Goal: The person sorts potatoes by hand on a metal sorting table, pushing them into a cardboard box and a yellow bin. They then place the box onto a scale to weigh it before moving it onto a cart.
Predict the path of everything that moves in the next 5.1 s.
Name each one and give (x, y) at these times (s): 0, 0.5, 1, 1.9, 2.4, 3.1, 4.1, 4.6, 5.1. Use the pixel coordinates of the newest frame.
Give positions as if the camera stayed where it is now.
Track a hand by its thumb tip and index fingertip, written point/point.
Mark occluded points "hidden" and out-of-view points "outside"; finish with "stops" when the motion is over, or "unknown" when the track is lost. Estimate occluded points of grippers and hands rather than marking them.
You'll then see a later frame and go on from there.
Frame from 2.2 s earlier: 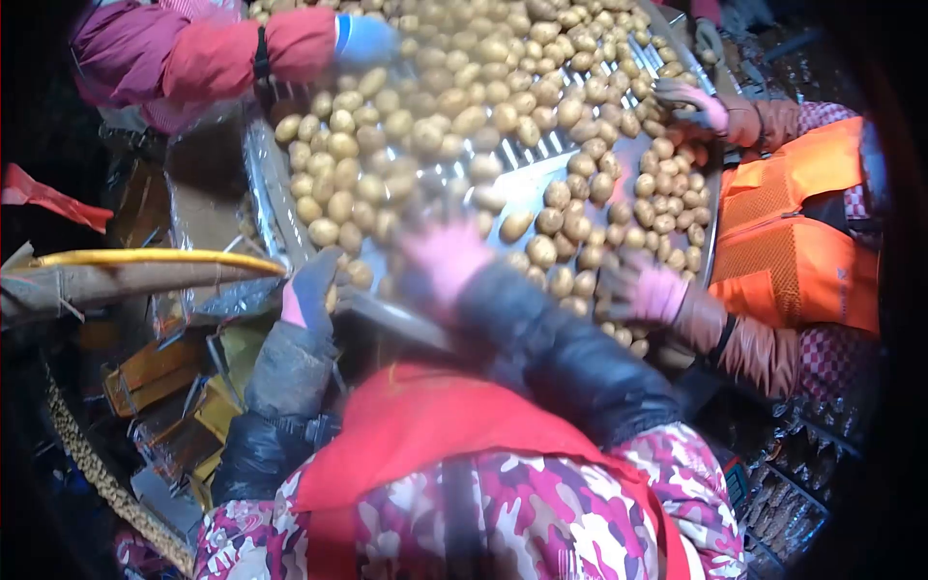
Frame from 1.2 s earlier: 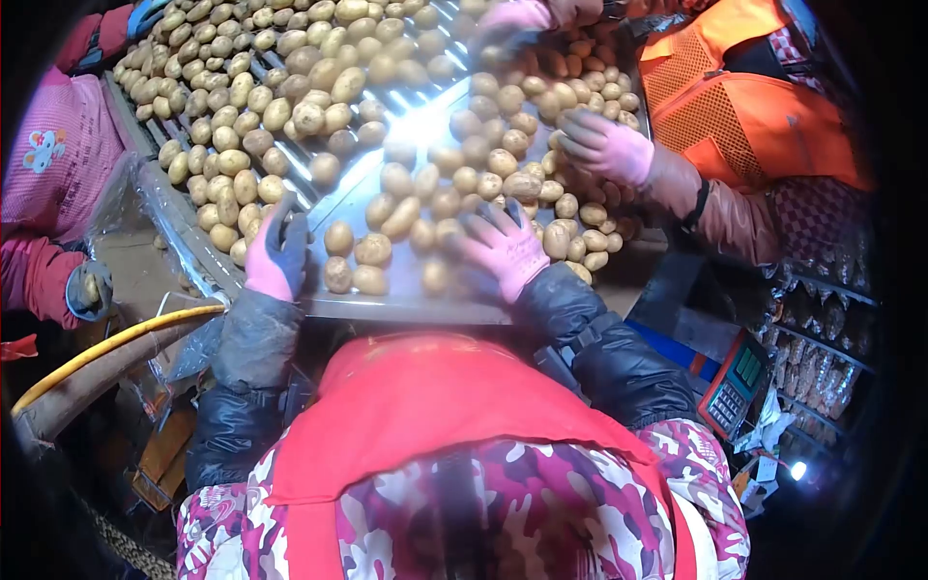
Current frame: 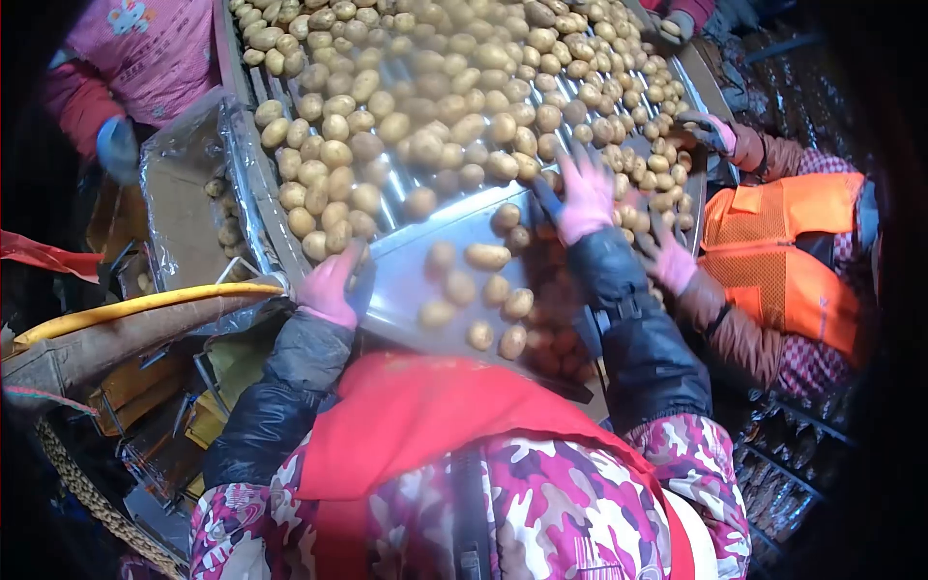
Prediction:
pile of loose yellow potatoes: (515, 275) (515, 244) (514, 283) (535, 241) (507, 269) (480, 287) (499, 289) (499, 289) (468, 274)
left hand: (363, 274)/(361, 239) (365, 273)/(362, 242) (364, 278)/(363, 238) (324, 268)/(309, 244) (356, 255)/(347, 232) (352, 266)/(345, 238) (360, 263)/(352, 239) (418, 256)/(419, 224) (369, 297)/(383, 277)
right hand: (537, 182)/(555, 146) (467, 245)/(454, 214) (540, 113)/(564, 85) (339, 255)/(326, 227) (565, 258)/(580, 222) (504, 244)/(504, 232) (607, 365)/(603, 362) (565, 382)/(572, 370) (489, 279)/(493, 256)

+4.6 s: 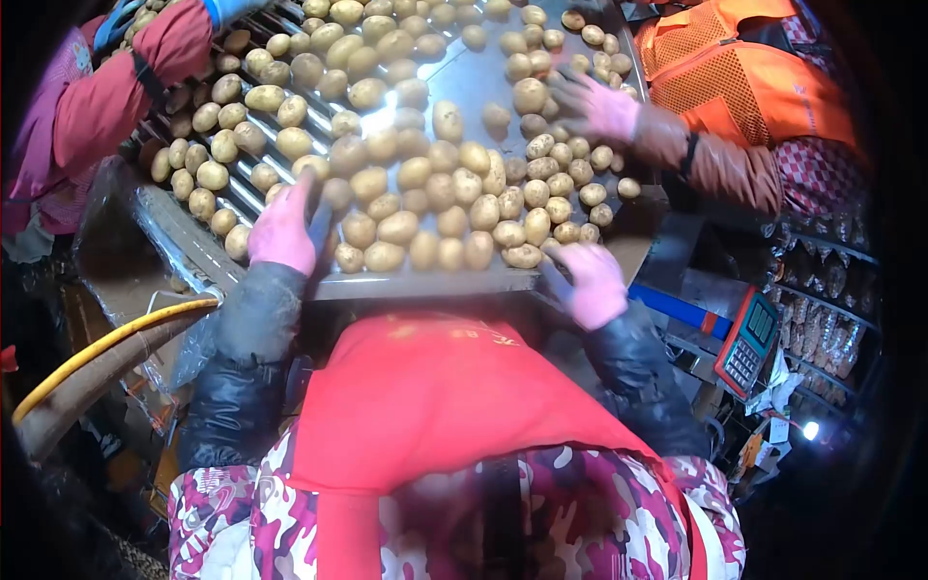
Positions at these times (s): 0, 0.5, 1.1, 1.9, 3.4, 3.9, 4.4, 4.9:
pile of loose yellow potatoes: (442, 203) (399, 200) (420, 168) (452, 133) (441, 154) (421, 169) (438, 164) (467, 159)
small oval potato: hidden (408, 179) (320, 304) hidden hidden hidden hidden hidden
left hand: (324, 203)/(310, 171) (281, 265)/(293, 240) (260, 266)/(317, 247) (265, 374)/(239, 365) (262, 191)/(229, 157) (334, 170)/(305, 133) (346, 130)/(341, 108) (393, 100)/(382, 75)
right hand: (547, 269)/(550, 252) (409, 191)/(405, 167) (357, 260)/(325, 237) (332, 245)/(299, 215) (427, 120)/(413, 74) (367, 4)/outside (464, 109)/(465, 69) (512, 194)/(511, 154)

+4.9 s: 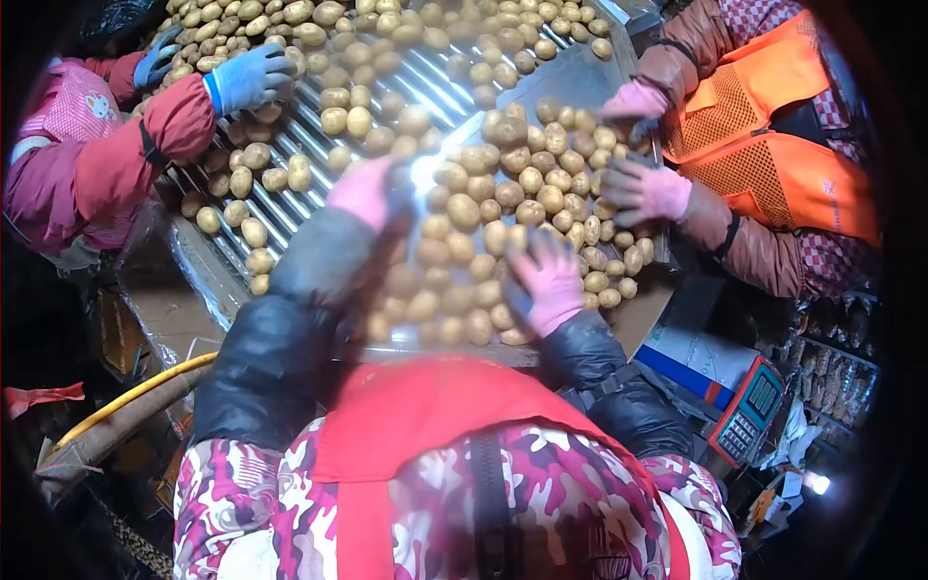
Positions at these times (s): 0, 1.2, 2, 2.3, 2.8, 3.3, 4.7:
pile of loose yellow potatoes: (478, 239) (396, 289) (487, 249) (496, 231) (523, 266) (521, 271) (505, 231)
left hand: (406, 190)/(397, 161) (287, 354)/(270, 323) (329, 174)/(287, 145) (432, 296)/(440, 251) (435, 200)/(442, 151) (423, 339)/(434, 305) (335, 301)/(311, 272)
right hand: (513, 283)/(514, 245) (343, 156)/(344, 118) (491, 325)/(484, 294) (504, 229)/(507, 199) (499, 372)/(506, 338) (471, 384)/(465, 355) (526, 232)/(551, 196)

